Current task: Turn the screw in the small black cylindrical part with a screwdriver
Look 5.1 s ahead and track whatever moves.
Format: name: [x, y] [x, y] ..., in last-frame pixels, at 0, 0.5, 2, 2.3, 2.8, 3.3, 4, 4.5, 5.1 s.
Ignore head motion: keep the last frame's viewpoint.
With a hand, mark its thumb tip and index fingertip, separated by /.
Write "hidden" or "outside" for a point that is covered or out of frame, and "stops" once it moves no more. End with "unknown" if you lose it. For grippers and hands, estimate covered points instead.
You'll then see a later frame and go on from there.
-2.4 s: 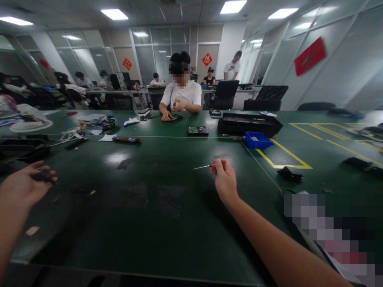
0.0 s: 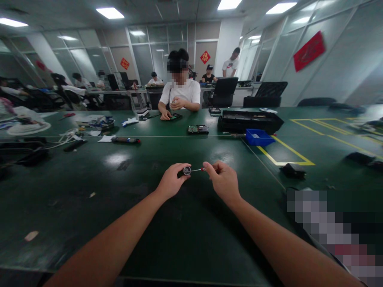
right hand: [205, 162]/[210, 175] [208, 160]/[210, 171] [206, 164]/[203, 169] [206, 162]/[204, 167] [213, 159]/[208, 163] [213, 159]/[210, 164] [205, 161]/[207, 170] [206, 163]/[204, 167] [210, 161]/[207, 163]

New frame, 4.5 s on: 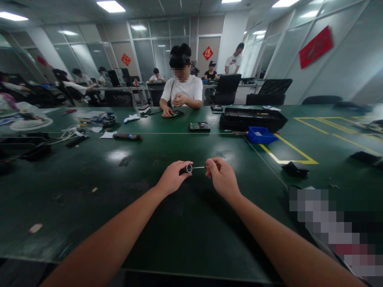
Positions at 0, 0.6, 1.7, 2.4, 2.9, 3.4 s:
small red-handled screwdriver: [206, 167] [207, 163] [210, 166] [212, 161] stops
small black cylindrical part: [187, 169] [186, 168] [187, 170] [189, 173] [199, 175] [176, 159]
left hand: [190, 173]/[193, 163] [190, 172]/[194, 162] [190, 175]/[194, 166] [196, 175]/[195, 172] [205, 177]/[204, 174] [182, 149]/[184, 153]
right hand: [208, 160]/[206, 164] [212, 157]/[209, 160] [213, 158]/[210, 162] [215, 156]/[213, 159] stops

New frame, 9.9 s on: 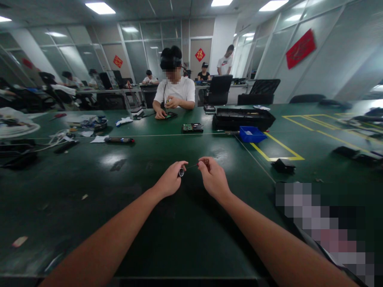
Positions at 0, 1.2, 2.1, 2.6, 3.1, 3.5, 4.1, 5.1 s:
left hand: [179, 175]/[189, 165] [183, 172]/[186, 162] [183, 172]/[187, 163] [183, 172]/[186, 163] [183, 170]/[189, 162] [183, 172]/[187, 164] [185, 177]/[189, 167] [185, 175]/[184, 172]
right hand: [201, 162]/[198, 162] [198, 160]/[205, 173] [197, 166]/[195, 163] [200, 163]/[197, 161] [209, 157]/[205, 161] [208, 157]/[206, 160] [200, 162]/[199, 164] [203, 161]/[201, 163]

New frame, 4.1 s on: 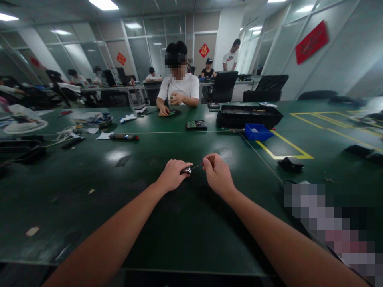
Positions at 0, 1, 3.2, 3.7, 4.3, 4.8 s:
small black cylindrical part: [186, 171] [184, 172] hidden hidden [77, 163] [158, 158]

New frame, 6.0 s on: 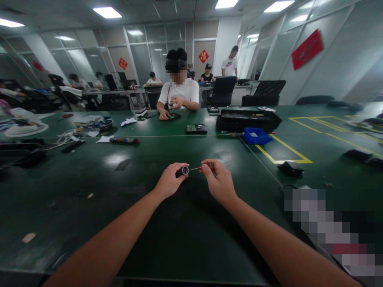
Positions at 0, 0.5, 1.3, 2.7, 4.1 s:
small red-handled screwdriver: [200, 168] [201, 166] [200, 170] [209, 167] [208, 165]
right hand: [203, 165]/[202, 164] [205, 163]/[203, 163] [204, 164]/[199, 170] [214, 157]/[211, 163] [213, 158]/[209, 162]

